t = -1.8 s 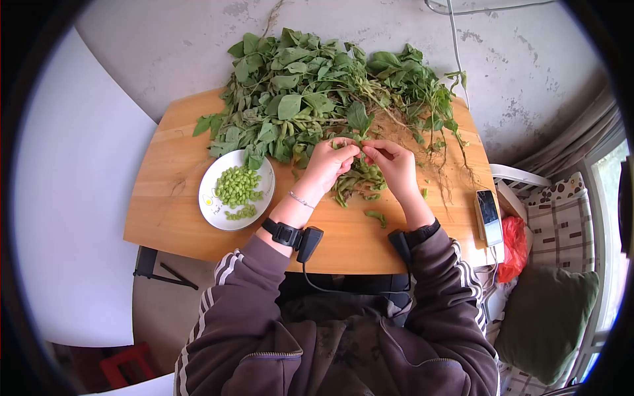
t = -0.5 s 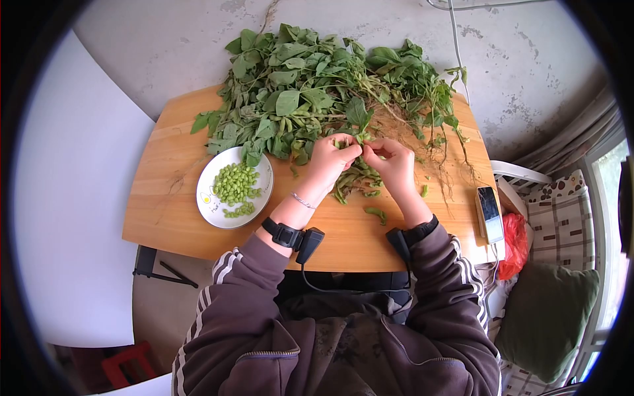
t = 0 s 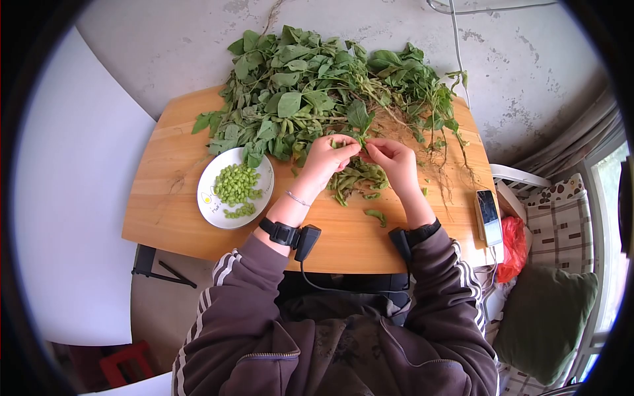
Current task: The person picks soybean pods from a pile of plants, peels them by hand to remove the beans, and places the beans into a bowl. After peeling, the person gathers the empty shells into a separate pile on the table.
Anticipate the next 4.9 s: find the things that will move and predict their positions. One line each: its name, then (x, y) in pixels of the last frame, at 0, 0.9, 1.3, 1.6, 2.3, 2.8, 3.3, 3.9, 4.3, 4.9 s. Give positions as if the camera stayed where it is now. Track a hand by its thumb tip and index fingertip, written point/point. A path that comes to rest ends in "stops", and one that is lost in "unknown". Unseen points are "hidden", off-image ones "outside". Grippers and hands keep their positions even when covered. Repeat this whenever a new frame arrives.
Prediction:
left hand: (358, 146)/(358, 146) (358, 144)/(360, 144) (362, 147)/(361, 146) (361, 146)/(360, 142) (359, 147)/(360, 144) (360, 146)/(355, 143) (360, 146)/(358, 144) (361, 148)/(360, 147) (357, 142)/(355, 142) (345, 141)/(344, 132)
right hand: (370, 147)/(367, 142) (375, 143)/(372, 136) (371, 145)/(369, 135) (369, 146)/(369, 136) (366, 150)/(366, 145) (395, 137)/(387, 144) (367, 149)/(369, 141) (369, 148)/(370, 146) (390, 139)/(388, 146) (378, 140)/(377, 142)

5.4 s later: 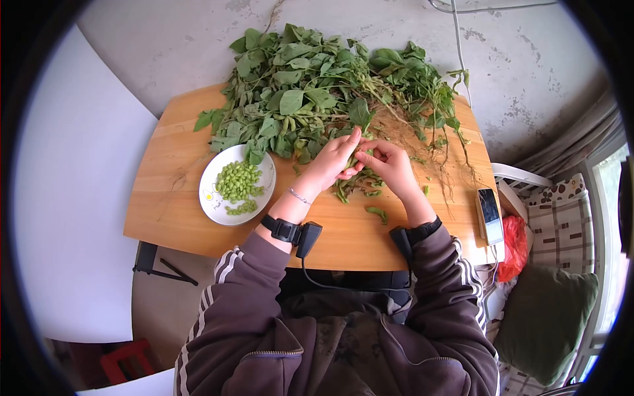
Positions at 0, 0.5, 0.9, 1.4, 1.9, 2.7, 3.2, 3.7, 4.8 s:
green soybean pod: (354, 158) (357, 137) (363, 140) (367, 143) hidden hidden (366, 141) (364, 150) (369, 146)
left hand: (356, 128)/(372, 146) (358, 140)/(357, 141) (359, 140)/(354, 149) (364, 139)/(359, 156) (364, 140)/(363, 155) (366, 145)/(364, 160) (361, 137)/(358, 151) (364, 153)/(359, 158) (367, 148)/(368, 160)
right hand: (359, 154)/(360, 150) (371, 145)/(372, 139) (370, 151)/(373, 146) (366, 154)/(373, 155) (366, 150)/(374, 158) (373, 148)/(367, 159) (375, 144)/(371, 158) (385, 146)/(380, 151) (376, 139)/(368, 143)

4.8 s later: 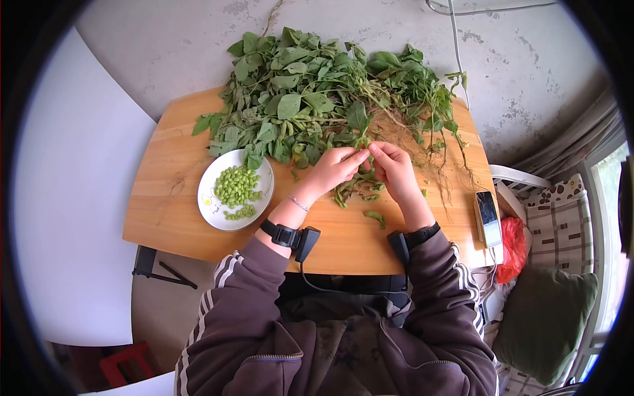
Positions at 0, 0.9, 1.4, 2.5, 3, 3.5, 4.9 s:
green soybean pod: (368, 150) (364, 157) (357, 159) (363, 148) stops
left hand: (365, 153)/(366, 165) (360, 160)/(358, 158) (357, 159)/(348, 159) (362, 152)/(358, 148) (359, 156)/(357, 152) (355, 149)/(354, 150) (361, 151)/(362, 151)
right hand: (374, 144)/(366, 148) (369, 156)/(371, 163) (362, 161)/(363, 167) (369, 148)/(371, 154) (366, 155)/(370, 157) (372, 153)/(373, 155) (367, 154)/(371, 149)

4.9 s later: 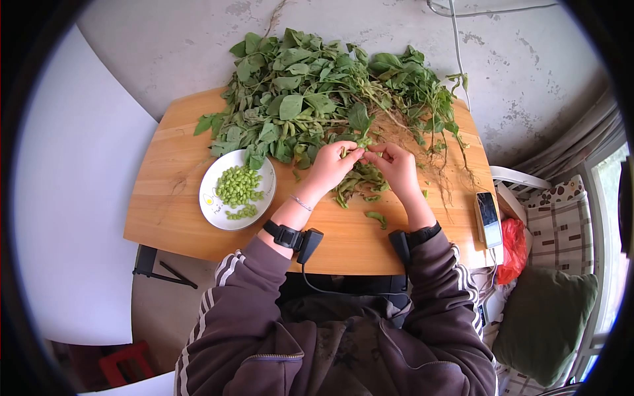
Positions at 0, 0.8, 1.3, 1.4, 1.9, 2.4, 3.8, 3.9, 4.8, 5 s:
green soybean pod: hidden hidden hidden hidden hidden hidden (347, 164) (346, 161) (363, 156) (361, 160)
left hand: (362, 151)/(363, 152) (354, 143)/(353, 141) (360, 150)/(358, 148) (360, 150)/(359, 148) (363, 149)/(362, 147) (359, 146)/(360, 144) (355, 138)/(361, 152) (355, 139)/(359, 150) (367, 160)/(366, 151) (368, 165)/(368, 156)
right hand: (369, 155)/(373, 150) (367, 151)/(367, 156) (371, 151)/(375, 148) (369, 153)/(373, 148) (370, 151)/(376, 147) (377, 145)/(372, 147) (373, 154)/(369, 151) (374, 152)/(371, 150) (372, 160)/(376, 161) (371, 161)/(379, 164)

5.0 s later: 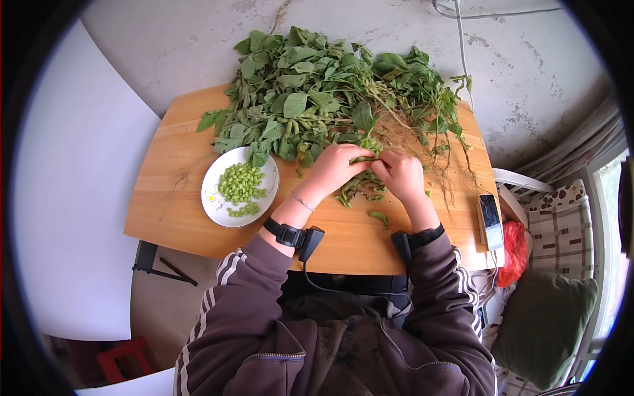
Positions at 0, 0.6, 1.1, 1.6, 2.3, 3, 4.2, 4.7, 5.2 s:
green soybean pod: (365, 159) (374, 156) (368, 141) (365, 138) (368, 147) (372, 153) (372, 154) (363, 148) (367, 149)
left hand: (371, 165)/(372, 155) (378, 160)/(375, 152) (363, 144)/(364, 141) (361, 143)/(364, 140) (365, 148)/(363, 149) (364, 150)/(363, 151) stops
right hand: (374, 161)/(382, 164) (388, 150)/(389, 163) (385, 151)/(384, 163) (378, 150)/(380, 136) (369, 158)/(373, 153) (379, 153)/(380, 159) (380, 149)/(382, 154) (370, 156)/(371, 148) (383, 151)/(385, 151)

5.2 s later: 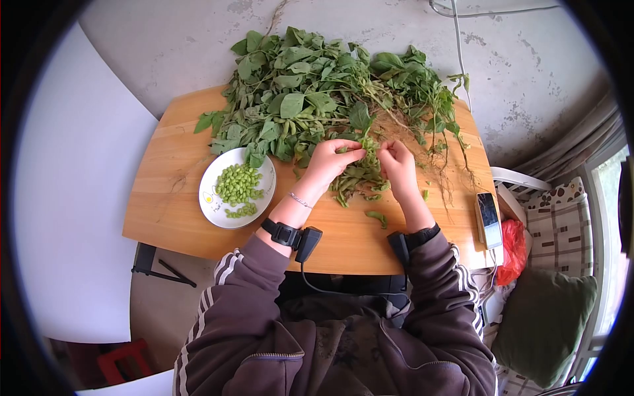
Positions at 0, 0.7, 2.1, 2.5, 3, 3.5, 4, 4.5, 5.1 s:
right hand: (380, 151)/(382, 151) (367, 153)/(371, 148) (368, 153)/(372, 148) (368, 153)/(371, 160) (390, 141)/(383, 149) (362, 159)/(370, 156) (374, 148)/(373, 152) (368, 153)/(371, 148) (368, 152)/(369, 153)

